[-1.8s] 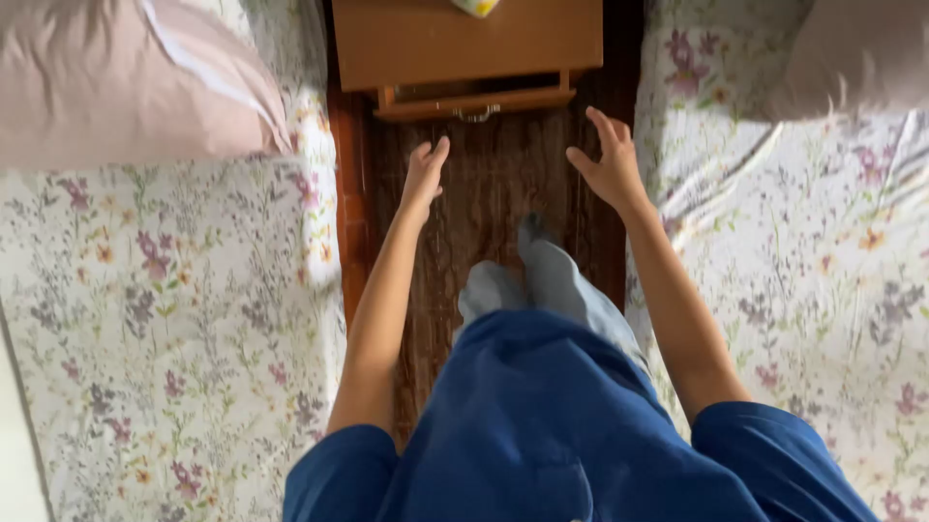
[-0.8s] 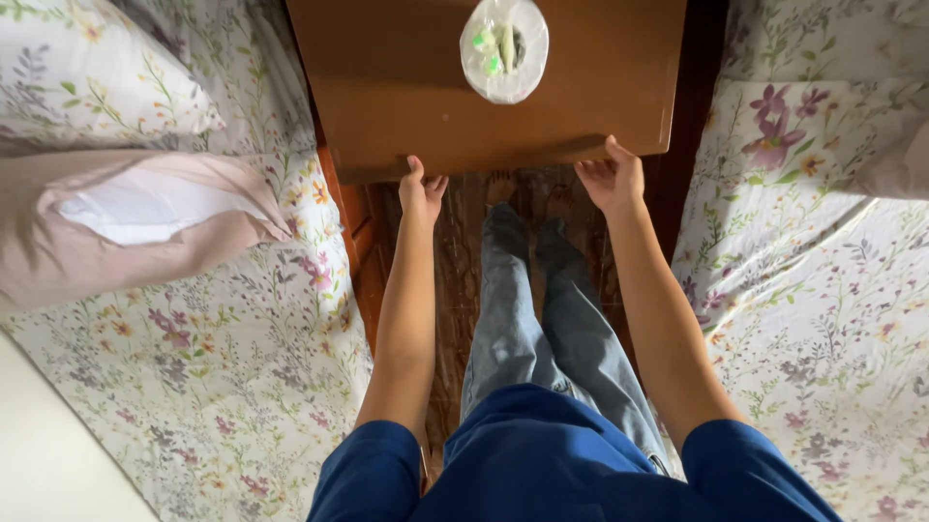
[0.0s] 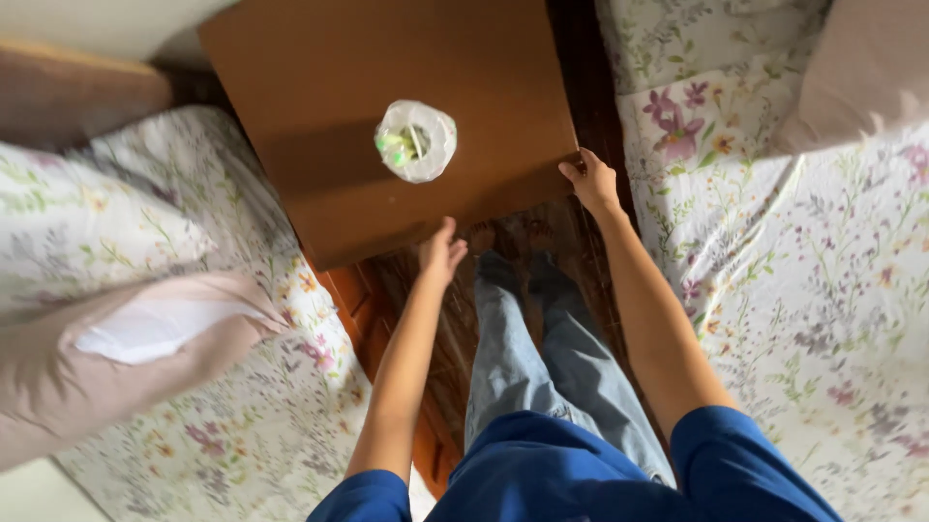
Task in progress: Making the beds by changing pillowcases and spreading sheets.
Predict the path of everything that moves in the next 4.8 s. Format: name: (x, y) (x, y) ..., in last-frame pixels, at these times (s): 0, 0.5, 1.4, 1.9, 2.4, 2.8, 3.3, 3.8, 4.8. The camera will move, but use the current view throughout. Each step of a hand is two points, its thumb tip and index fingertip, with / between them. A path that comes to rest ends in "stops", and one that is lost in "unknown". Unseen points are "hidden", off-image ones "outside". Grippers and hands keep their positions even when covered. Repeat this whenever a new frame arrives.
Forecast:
pink pillowcase: (864, 73) (864, 73) (864, 73) outside outside outside (887, 117) (925, 211) (864, 264)
white pillow: (864, 73) (864, 73) (864, 73) outside outside outside outside outside outside
left hand: (449, 220)/(448, 225) (670, 128)/(644, 101) outside outside (892, 281)/(882, 269) outside outside outside outside
right hand: (561, 164)/(577, 147) (800, 157)/(833, 144) outside outside outside (843, 215)/(819, 232) (804, 244)/(792, 225) outside outside

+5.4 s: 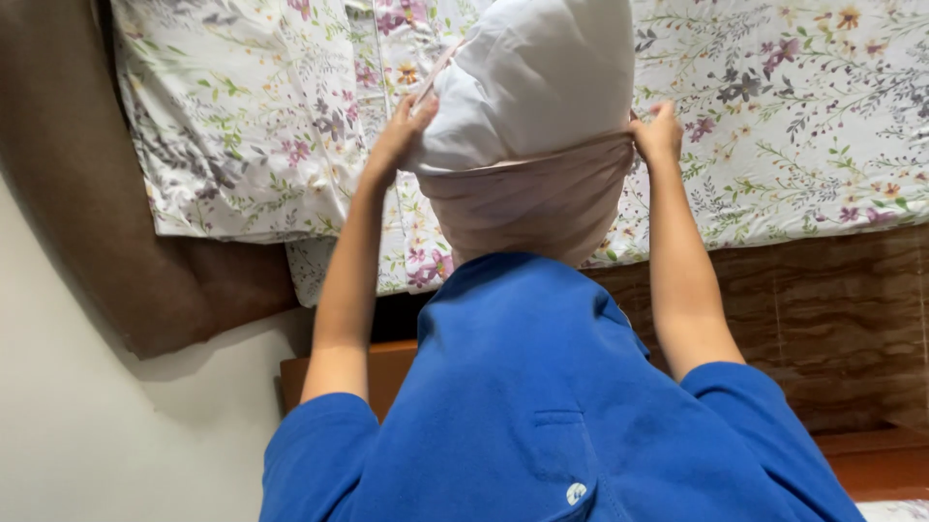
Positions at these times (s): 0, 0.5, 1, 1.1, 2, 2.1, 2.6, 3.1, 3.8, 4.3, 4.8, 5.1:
pink pillowcase: (525, 200) (528, 184) (510, 164) (468, 144) (459, 154) (457, 153) (447, 149) (471, 111) (466, 125) (502, 196) (500, 199) (475, 118)
white pillow: (530, 109) (542, 82) (561, 70) (618, 79) (520, 182) (520, 182) (512, 183) (599, 135) (570, 131) (600, 193) (604, 195) (602, 115)
left hand: (435, 105)/(432, 104) (475, 122)/(474, 131) (418, 102)/(435, 96) (411, 86)/(427, 87) (462, 251)/(449, 238) (458, 252)/(443, 236) (533, 136)/(507, 94) (462, 59)/(459, 54) (399, 116)/(404, 112) (430, 167)/(415, 154) (483, 173)/(487, 169) (462, 82)/(409, 54)
right hand: (633, 124)/(657, 107) (559, 71)/(563, 85) (655, 87)/(646, 82) (679, 112)/(671, 105) (567, 183)/(592, 140) (562, 182)/(598, 140) (539, 245)/(530, 212) (636, 217)/(635, 181) (636, 143)/(621, 125) (655, 230)/(663, 215) (566, 145)/(558, 163) (567, 171)/(558, 170)

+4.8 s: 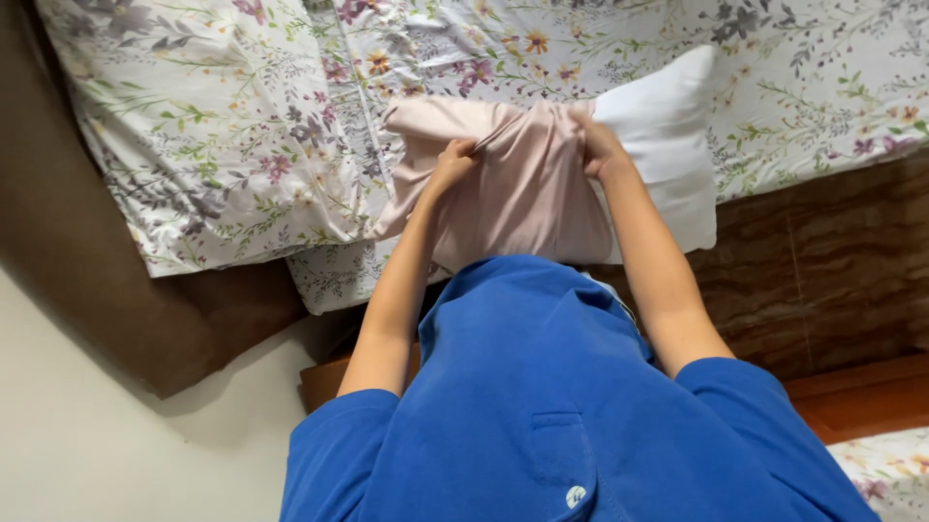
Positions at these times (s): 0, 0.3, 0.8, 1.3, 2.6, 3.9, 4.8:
pink pillowcase: (501, 181) (464, 102) (446, 116) (448, 135) (531, 121) (449, 139) (464, 145)
white pillow: (610, 162) (602, 81) (576, 94) (581, 126) (643, 72) (625, 43) outside
left hand: (479, 155)/(483, 150) (445, 65)/(383, 42) (416, 156)/(421, 151) (385, 114)/(342, 88) (503, 187)/(512, 189) (379, 155)/(384, 151) (430, 133)/(442, 123)
right hand: (563, 115)/(557, 134) (569, 149)/(558, 146) (557, 115)/(555, 65) (551, 169)/(575, 82) (563, 147)/(592, 161) (604, 36)/(595, 53) (667, 55)/(657, 60)

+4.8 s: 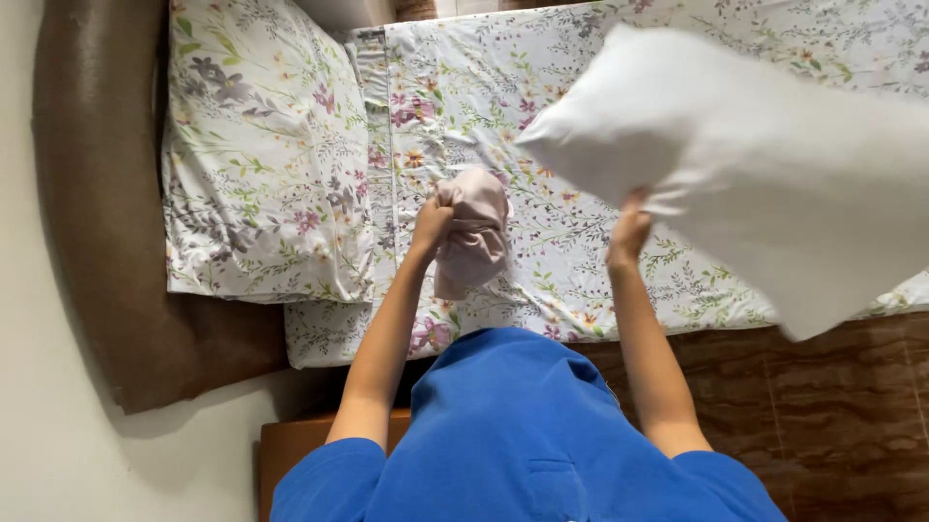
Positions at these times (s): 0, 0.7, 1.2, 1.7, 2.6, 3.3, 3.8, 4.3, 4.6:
pink pillowcase: (472, 232) (500, 198) (487, 170) stops
white pillow: (755, 167) (673, 231) stops
floral pillowcase: (264, 157) (264, 157) (264, 157) (179, 250) (340, 202) (369, 197) (375, 190) (363, 177) (381, 199)
white pillow with piped seam: (264, 157) (264, 157) (264, 157) (180, 250) (345, 201) (421, 252) (447, 254) (440, 225) (423, 228)
left hand: (445, 214)/(456, 209) (464, 221)/(436, 207) (279, 251)/(264, 269) (234, 260)/(233, 290) (435, 201)/(437, 220) (454, 222)/(427, 208) (465, 183)/(459, 187) (430, 237)/(426, 237) (495, 227)/(467, 186)
right hand: (646, 190)/(638, 193) (530, 194)/(538, 165) (497, 284)/(500, 249) (493, 286)/(498, 270) (440, 215)/(442, 213) (456, 331)/(439, 312) (507, 261)/(514, 246) (487, 152)/(501, 135) (500, 243)/(502, 234)

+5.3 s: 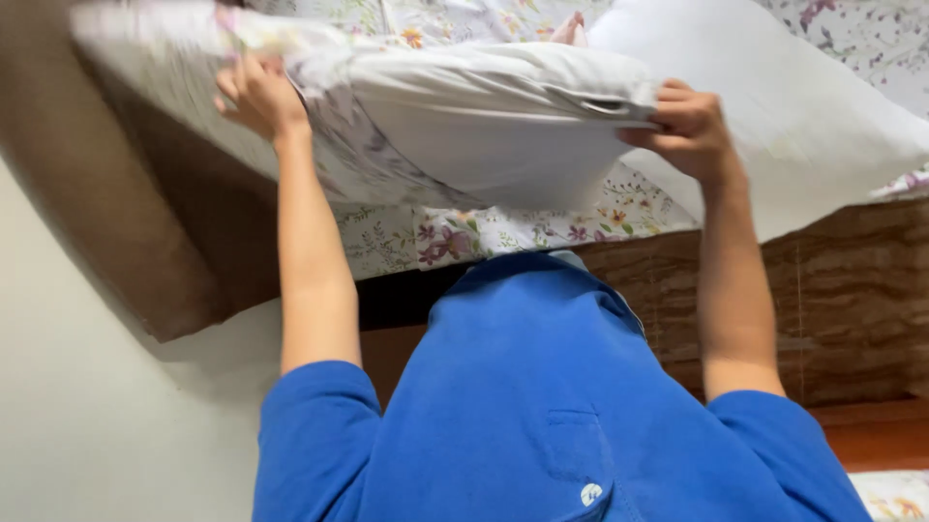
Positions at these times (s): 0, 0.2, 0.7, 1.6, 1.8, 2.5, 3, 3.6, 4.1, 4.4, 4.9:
floral pillowcase: (269, 94) (292, 140) (295, 165) (305, 157) (302, 171) (366, 90) (387, 105) (352, 110) (405, 137) (409, 136) (513, 110)
white pillow with piped seam: (486, 123) (492, 133) (495, 159) (507, 196) (511, 200) (546, 119) (593, 147) (590, 146) (625, 169) (647, 170) (704, 184)
left hand: (268, 55)/(278, 64) (330, 115)/(328, 121) (423, 75)/(390, 38) (340, 130)/(346, 156) (311, 161)/(322, 189) (456, 75)/(431, 62) (539, 102)/(533, 102) (317, 49)/(327, 45) (369, 91)/(372, 87) (321, 89)/(312, 92) (257, 76)/(253, 78)
right hand: (619, 135)/(624, 134) (650, 152)/(649, 134) (542, 93)/(556, 64) (575, 22)/outside (538, 75)/(540, 56) (523, 134)/(527, 135) (577, 140)/(585, 115) (727, 118)/(718, 112) (464, 150)/(485, 92) (479, 166)/(511, 128) (686, 84)/(696, 80)

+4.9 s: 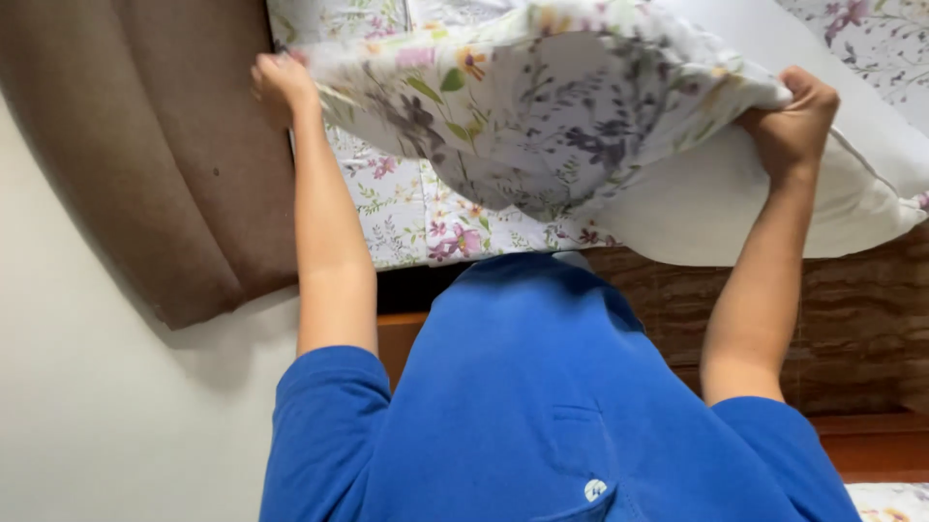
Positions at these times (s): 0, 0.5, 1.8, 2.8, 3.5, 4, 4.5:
pink pillowcase: (581, 35) (581, 35) (581, 35) (581, 35) (581, 35) (736, 186) outside
floral pillowcase: (537, 109) (566, 107) (454, 173) (501, 144) (481, 161) (583, 225) outside
white pillow with piped seam: (733, 196) (737, 210) (665, 155) (783, 120) (761, 109) stops
left hand: (280, 59)/(277, 60) (573, 33)/(564, 24) (488, 146)/(477, 142) (531, 105)/(502, 92) (445, 191)/(439, 191) (688, 240)/(680, 229) outside
right hand: (725, 93)/(736, 91) (671, 131)/(699, 122) (662, 138)/(715, 109) (698, 155)/(726, 100) (533, 147)/(544, 127) (639, 262)/(659, 242) outside

